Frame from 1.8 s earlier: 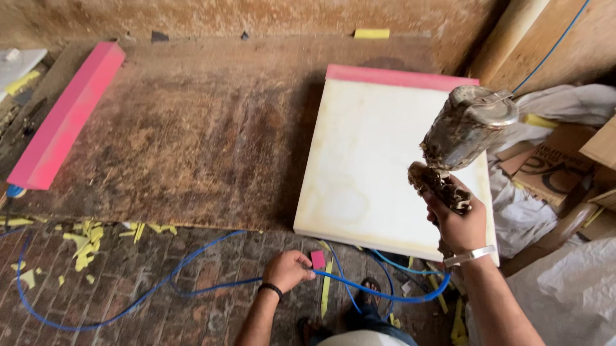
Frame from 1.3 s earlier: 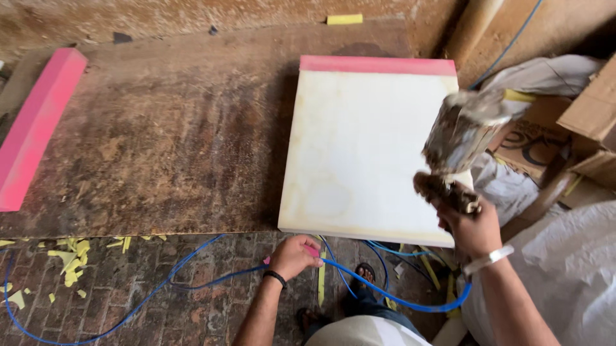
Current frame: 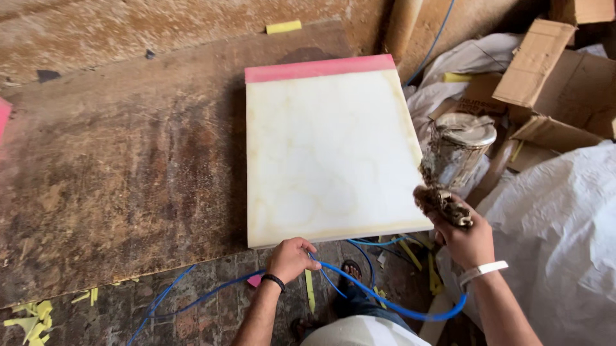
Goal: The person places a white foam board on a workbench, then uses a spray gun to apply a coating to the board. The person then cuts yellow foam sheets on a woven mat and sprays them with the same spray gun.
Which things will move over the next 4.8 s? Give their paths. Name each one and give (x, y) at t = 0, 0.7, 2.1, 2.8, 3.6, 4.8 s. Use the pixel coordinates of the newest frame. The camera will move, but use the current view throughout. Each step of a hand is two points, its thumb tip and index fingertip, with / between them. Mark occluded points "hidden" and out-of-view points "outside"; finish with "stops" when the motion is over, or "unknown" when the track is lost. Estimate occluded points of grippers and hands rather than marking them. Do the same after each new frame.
metal spray gun with cup: (450, 175) (488, 147) (503, 169) (438, 206) (396, 109) (394, 224)
blue air hose: (373, 294) (370, 280) (372, 291) (355, 327) (355, 277) outside
left hand: (320, 267)/(314, 253) (307, 271)/(302, 265) (310, 273)/(305, 264) (303, 289)/(300, 270) (294, 307)/(286, 302) (287, 321)/(282, 303)
right hand: (436, 216)/(447, 198) (448, 185)/(458, 175) (463, 202)/(477, 185) (418, 251)/(422, 237) (381, 152)/(387, 131) (384, 270)/(388, 252)

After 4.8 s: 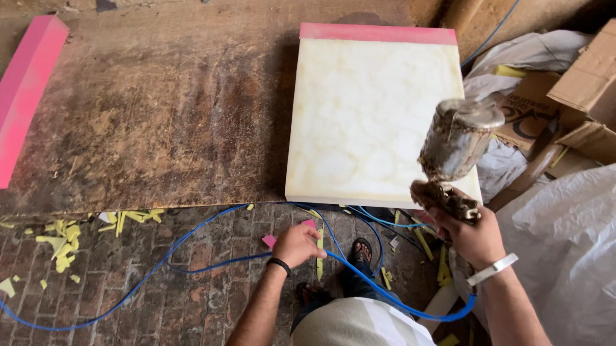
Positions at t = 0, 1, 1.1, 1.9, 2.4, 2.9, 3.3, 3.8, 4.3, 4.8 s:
metal spray gun with cup: (450, 165) (484, 157) (494, 144) (510, 102) (534, 102) (493, 82) (558, 62) (526, 199) (398, 256) (176, 204)
blue air hose: (380, 289) (372, 278) (373, 271) (412, 250) (380, 254) (356, 249) (377, 224) (363, 299) outside outside
left hand: (323, 256)/(318, 240) (317, 247)/(314, 233) (318, 244)/(315, 231) (343, 248)/(334, 238) (316, 256)/(308, 249) (295, 250)/(290, 243) (313, 231)/(309, 229) (304, 247)/(302, 235) (237, 299)/(238, 283) (118, 339)/(111, 328)
right hand: (435, 209)/(439, 194) (455, 200)/(468, 185) (460, 189)/(470, 175) (477, 147)/(481, 139) (482, 142)/(494, 131) (448, 126)/(462, 109) (500, 108)/(515, 94) (478, 229)/(493, 218) (382, 281)/(388, 278) (209, 234)/(215, 218)

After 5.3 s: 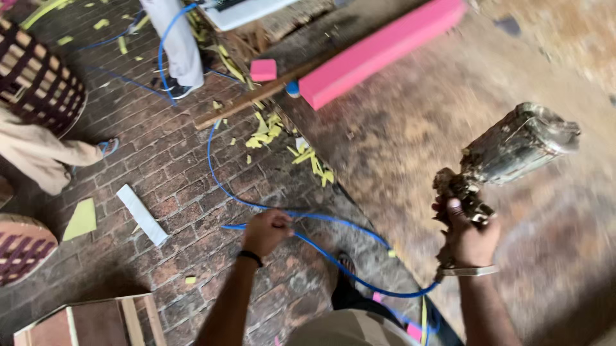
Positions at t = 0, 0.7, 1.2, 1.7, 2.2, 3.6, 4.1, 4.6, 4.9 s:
metal spray gun with cup: (493, 168) (331, 24) (308, 10) (300, 33) (298, 36) hidden hidden hidden hidden
blue air hose: (346, 271) (245, 148) (210, 69) (221, 79) (203, 79) hidden hidden hidden hidden
left hand: (291, 234)/(287, 221) (198, 139)/(195, 133) (199, 101)/(197, 102) (209, 108)/(209, 111) (200, 112)/(201, 115) (114, 262)/(116, 266) outside outside outside
right hand: (453, 198)/(460, 183) (322, 69)/(323, 64) (298, 38)/(307, 42) (294, 56)/(305, 60) (270, 62)/(285, 59) (93, 227)/(89, 228) (64, 322)/(68, 322) outside outside

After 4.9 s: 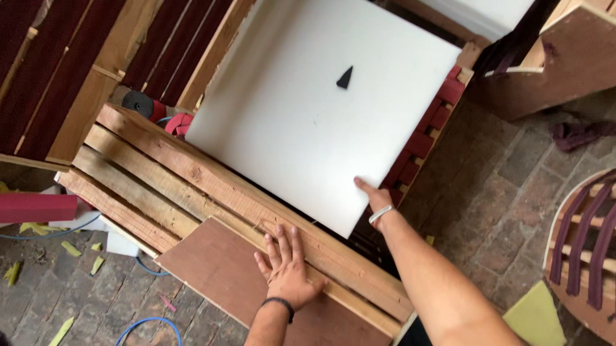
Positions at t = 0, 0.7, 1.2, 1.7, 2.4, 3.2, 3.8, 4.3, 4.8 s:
white foam slab with black triangle: (322, 106) (431, 110) outside (590, 283) (541, 262) (541, 262) (541, 262) (541, 262) hidden
wooden seat frame with red webbing and yellow foam: (424, 139) (424, 139) (424, 139) (424, 139) (338, 78) (333, 194) (313, 294) outside outside
left hand: (327, 282)/(291, 226) (310, 299)/(275, 241) (301, 291)/(265, 244) (291, 263)/(265, 228) (292, 238)/(279, 215) (290, 240)/(281, 244) (274, 277)/(265, 299) outside outside
right hand: (354, 179)/(365, 186) (541, 222)/(585, 206) outside outside (393, 188)/(405, 155) (373, 218)/(385, 198) (397, 302)/(399, 289) outside outside

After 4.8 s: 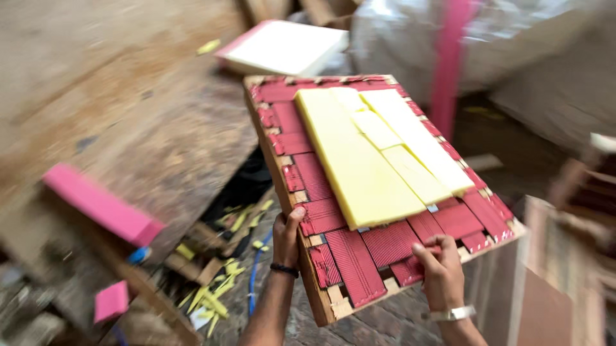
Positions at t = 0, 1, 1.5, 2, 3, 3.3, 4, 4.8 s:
wooden seat frame with red webbing and yellow foam: (377, 173) (212, 148) (197, 141) stops
long-bladed knife: hidden hidden hidden hidden (66, 246) (99, 255) (82, 198) (169, 102)
left hand: (299, 211)/(304, 208) (176, 204)/(172, 206) (133, 275)/(133, 276) (114, 283)/(103, 299) (82, 259)/(68, 257) (103, 275)/(95, 277) (112, 213)/(109, 210) (170, 125)/(150, 128)
right hand: (418, 245)/(427, 243) (223, 183)/(230, 175) (183, 200)/(185, 200) (166, 210)/(167, 204) (174, 217)/(167, 216) (168, 213)/(169, 207) (200, 167)/(189, 160) (197, 92)/(198, 96)

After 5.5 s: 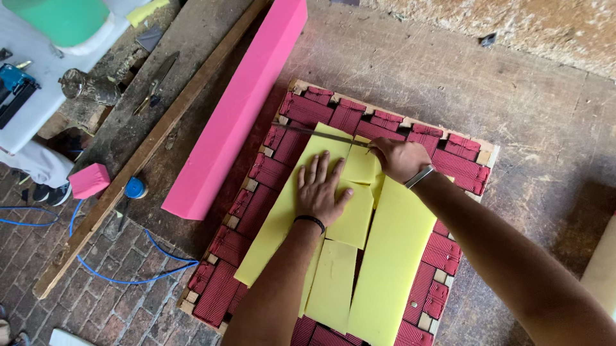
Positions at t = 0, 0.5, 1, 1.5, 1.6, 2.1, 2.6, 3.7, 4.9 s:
long-bladed knife: (332, 136) (352, 140) (435, 174) (497, 202) (480, 198) (489, 163) hidden (480, 194) (303, 167)
thin yellow foam offcut strip: hidden hidden hidden (429, 172) (429, 172) (460, 88) (429, 103) stops
short yellow foam offcut strip: hidden hidden (337, 132) (337, 132) (337, 132) (337, 132) (353, 98) (410, 28) (410, 28)
left hand: (350, 189)/(339, 158) (351, 188)/(341, 157) (349, 189)/(339, 156) (351, 189)/(339, 156) (350, 189)/(340, 157) (349, 189)/(338, 157) (349, 190)/(338, 157) (373, 319)/(376, 298) (242, 233)/(240, 208)
right hand: (372, 152)/(372, 146) (397, 156)/(387, 145) (456, 184)/(449, 178) (556, 238)/(540, 222) (574, 236)/(562, 224) (499, 172)/(481, 164) (434, 144)/(441, 146) (502, 259)/(495, 251) (293, 193)/(308, 179)

